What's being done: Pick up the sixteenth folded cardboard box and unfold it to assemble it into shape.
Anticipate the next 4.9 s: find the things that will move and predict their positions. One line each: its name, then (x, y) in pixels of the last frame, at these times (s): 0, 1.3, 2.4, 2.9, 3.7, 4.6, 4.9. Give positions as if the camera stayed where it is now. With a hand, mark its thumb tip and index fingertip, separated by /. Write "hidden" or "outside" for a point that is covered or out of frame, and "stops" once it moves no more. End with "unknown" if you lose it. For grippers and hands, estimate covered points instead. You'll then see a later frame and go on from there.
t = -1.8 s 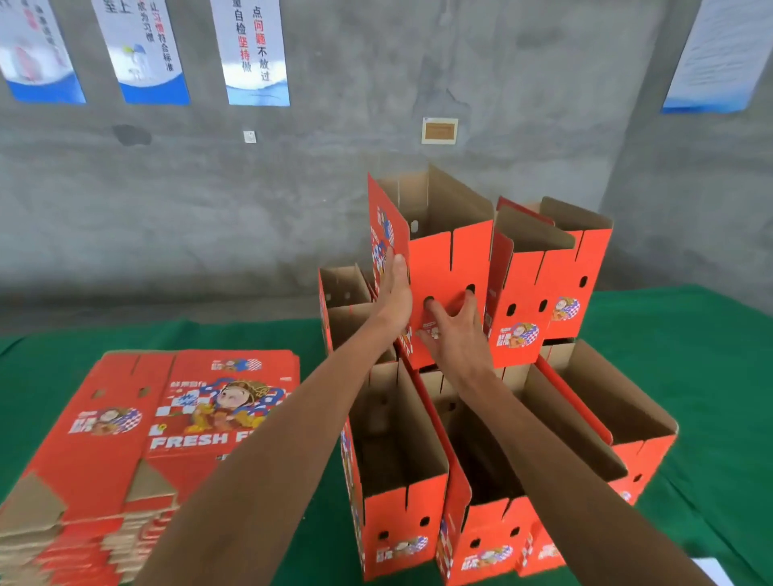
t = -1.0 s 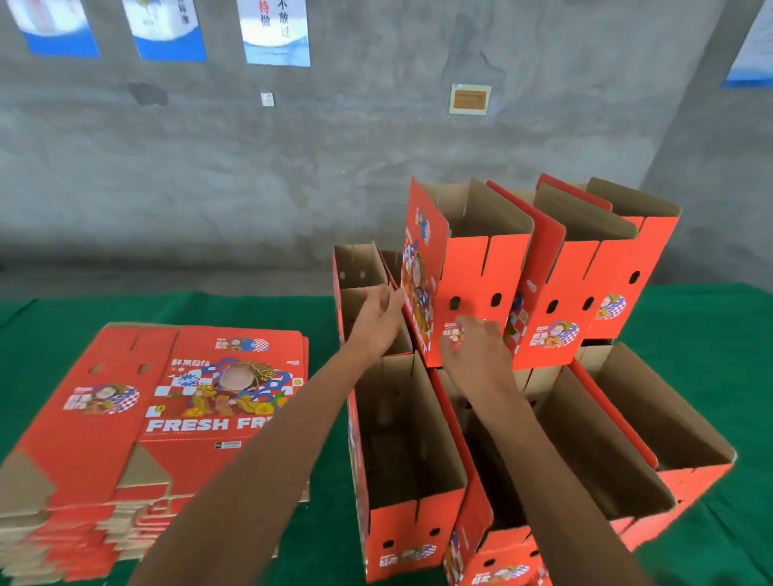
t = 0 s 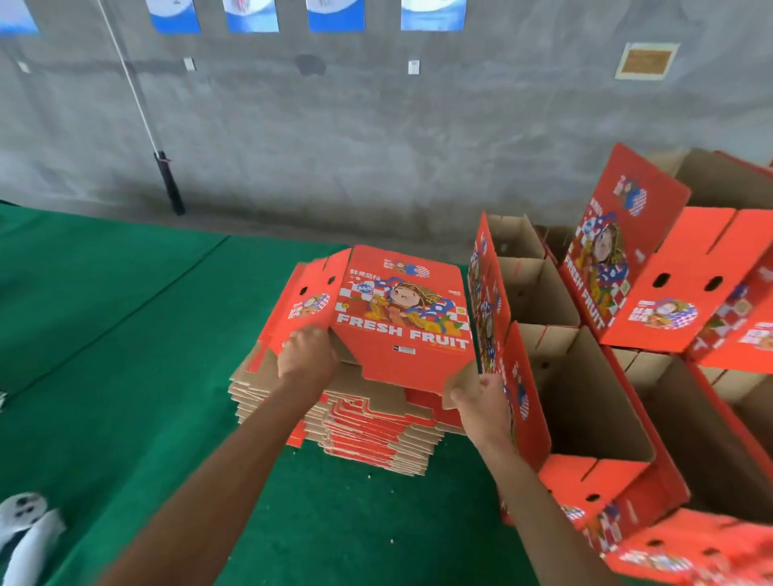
red fruit cardboard box: (380, 320) (486, 571) outside outside outside outside outside
left hand: (319, 352)/(307, 339) (340, 481)/(366, 478) (414, 557)/(418, 497) (448, 548)/(476, 500) outside/(457, 541) (513, 585)/(482, 484) (492, 538)/(470, 494)
right hand: (448, 385)/(459, 389) (676, 527)/(697, 579) (713, 557)/outside outside/(636, 527) outside/(612, 512) outside/(593, 546) (633, 563)/(611, 556)

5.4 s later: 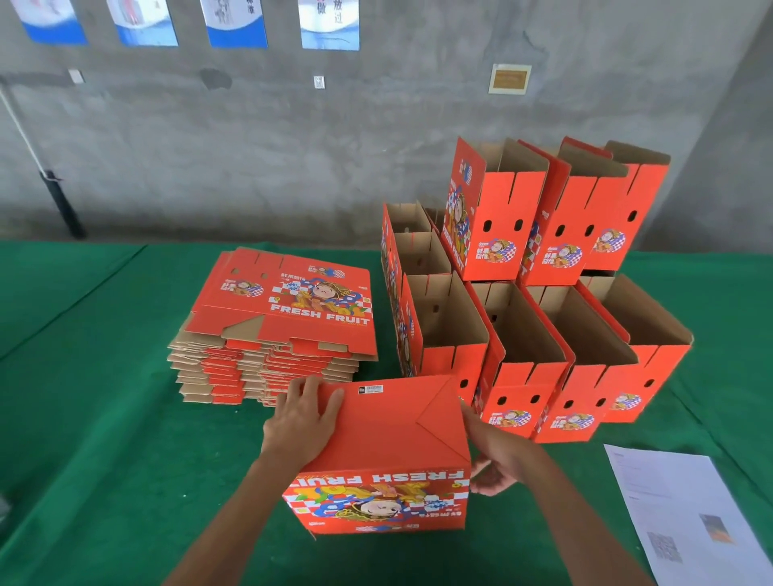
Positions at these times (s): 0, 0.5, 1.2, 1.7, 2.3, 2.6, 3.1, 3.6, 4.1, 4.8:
red fruit cardboard box: (380, 455) (344, 462) (324, 195) (410, 134) (412, 162) (412, 157) (415, 162) (411, 163) (403, 163) (377, 180)
left hand: (340, 391)/(324, 386) (288, 399)/(282, 417) (293, 209)/(316, 206) (387, 147)/(387, 140) (399, 178)/(400, 168) (397, 173)/(392, 163) (402, 175)/(399, 165) (401, 181)/(398, 171) (393, 182)/(378, 170) (348, 189)/(330, 201)
right hand: (461, 398)/(453, 449) (430, 398)/(428, 430) (343, 277)/(331, 237) (408, 186)/(404, 159) (407, 196)/(406, 179) (404, 192)/(405, 174) (409, 196)/(407, 178) (407, 200)/(404, 183) (406, 201)/(409, 187) (380, 169)/(408, 170)

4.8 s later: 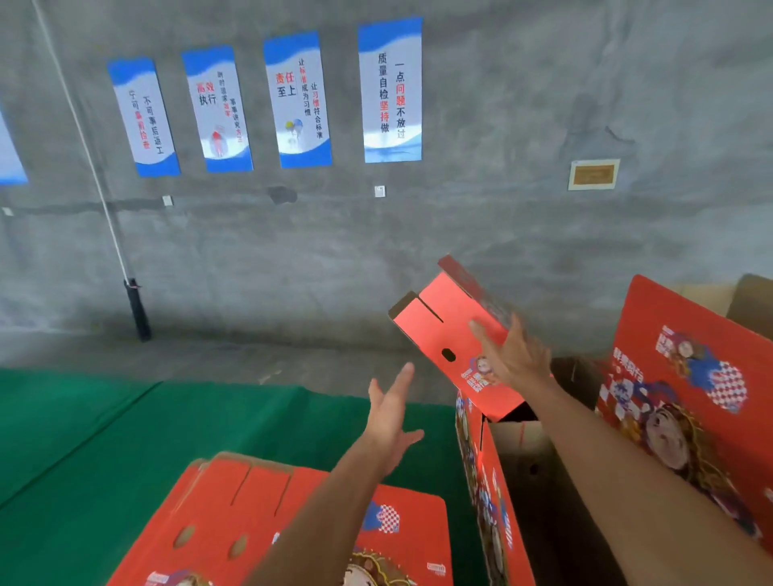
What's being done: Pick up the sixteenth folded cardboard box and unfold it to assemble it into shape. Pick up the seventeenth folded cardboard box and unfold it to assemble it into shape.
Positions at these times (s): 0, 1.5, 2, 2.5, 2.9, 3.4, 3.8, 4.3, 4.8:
red fruit cardboard box: (465, 338) (526, 314) (531, 318) (524, 320) stops
red fruit cardboard box: (290, 526) (290, 526) (290, 526) (290, 526) (317, 563) (317, 560) outside outside outside
left hand: (413, 365)/(380, 372) (518, 364)/(488, 321) (517, 375)/(492, 329) (429, 460)/(405, 423) outside outside outside unknown
right hand: (469, 320)/(514, 312) (557, 355)/(559, 337) (553, 365)/(573, 343) (474, 417)/(497, 387) outside outside outside unknown

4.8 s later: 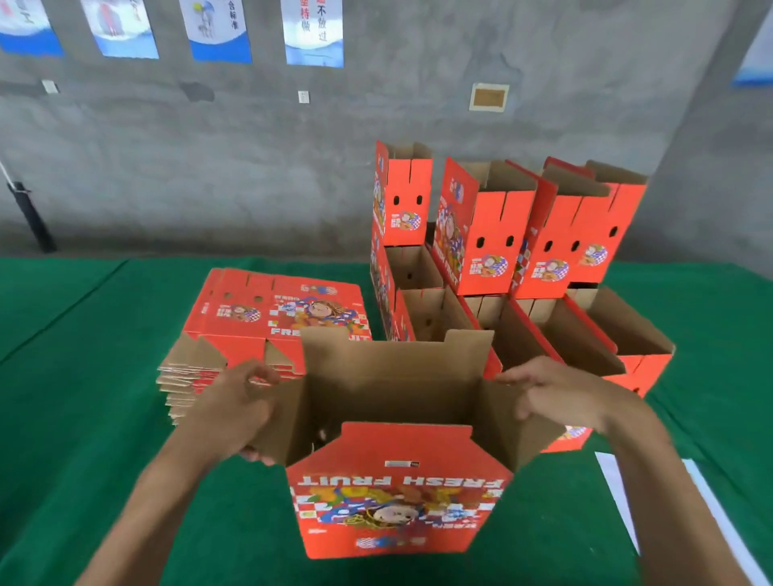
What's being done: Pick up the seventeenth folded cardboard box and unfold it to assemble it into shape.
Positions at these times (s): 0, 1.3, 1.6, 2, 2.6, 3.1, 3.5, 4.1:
red fruit cardboard box: (396, 447) (422, 469) (423, 485) (420, 489) (420, 491) (419, 480) (419, 489) (420, 490)
left hand: (264, 404)/(279, 380) (358, 389)/(359, 361) (387, 401)/(378, 415) (391, 442)/(402, 411) (386, 437)/(346, 393) (378, 377)/(390, 384) (409, 453)/(410, 422) (387, 423)/(392, 420)
right hand: (519, 411)/(489, 384) (504, 442)/(508, 374) (517, 437)/(507, 418) (506, 435)/(518, 421) (481, 448)/(468, 442) (473, 449)/(467, 428) (470, 453)/(461, 434) (494, 421)/(486, 444)

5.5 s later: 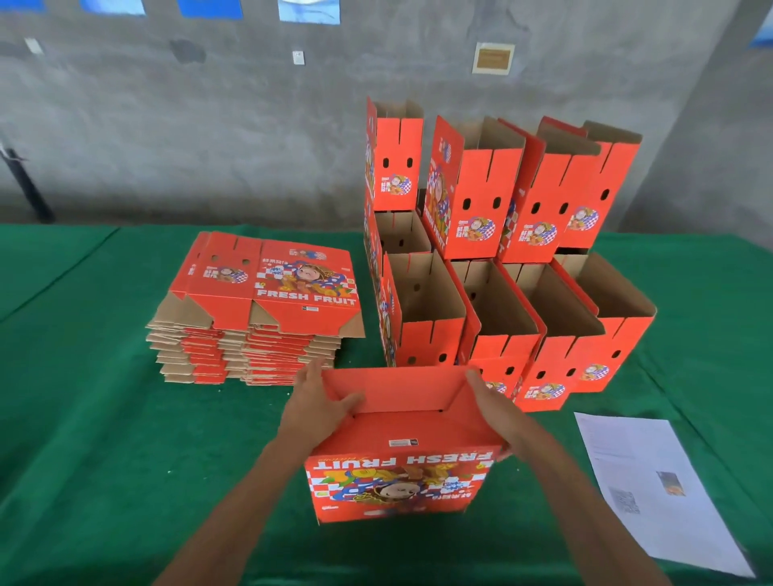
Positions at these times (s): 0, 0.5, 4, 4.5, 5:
red fruit cardboard box: (401, 442) (362, 399) (340, 441) (342, 453) (325, 449)
left hand: (362, 390)/(324, 363) (273, 353)/(286, 391) unknown
right hand: (468, 365)/(474, 396) (465, 352)/(441, 387) (437, 446)/(424, 432) (452, 426)/(420, 443) (409, 467)/(402, 476)

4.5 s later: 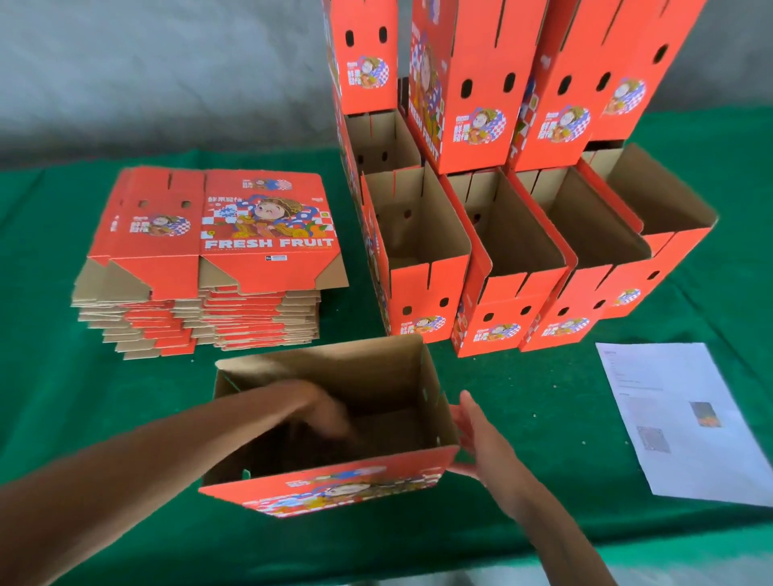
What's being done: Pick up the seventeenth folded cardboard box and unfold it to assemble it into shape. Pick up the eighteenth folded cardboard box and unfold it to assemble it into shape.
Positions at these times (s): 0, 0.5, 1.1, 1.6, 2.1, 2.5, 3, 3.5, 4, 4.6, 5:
red fruit cardboard box: (332, 425) (313, 421) (243, 360) (348, 45) (386, 59) (395, 65) (389, 73) (400, 71) (403, 62) stops
red fruit cardboard box: (215, 233) (215, 233) (215, 233) (215, 233) (215, 233) (215, 233) (215, 233) (215, 233) (212, 194) (175, 202) (120, 199)
left hand: (365, 442)/(341, 455) (445, 415)/(420, 418) (226, 298)/(150, 354) outside outside outside outside/(372, 1) outside (214, 224)/(155, 201) (180, 259)/(142, 223) (51, 229)/(66, 221)
right hand: (461, 393)/(423, 413) (411, 441)/(404, 452) (269, 499)/(277, 420) (307, 178)/(312, 123) (366, 111)/(370, 68) (369, 102)/(370, 61) (365, 111)/(366, 68) (383, 98)/(383, 78) (304, 229)/(311, 238) (304, 221)/(307, 224) (280, 218)/(286, 191)

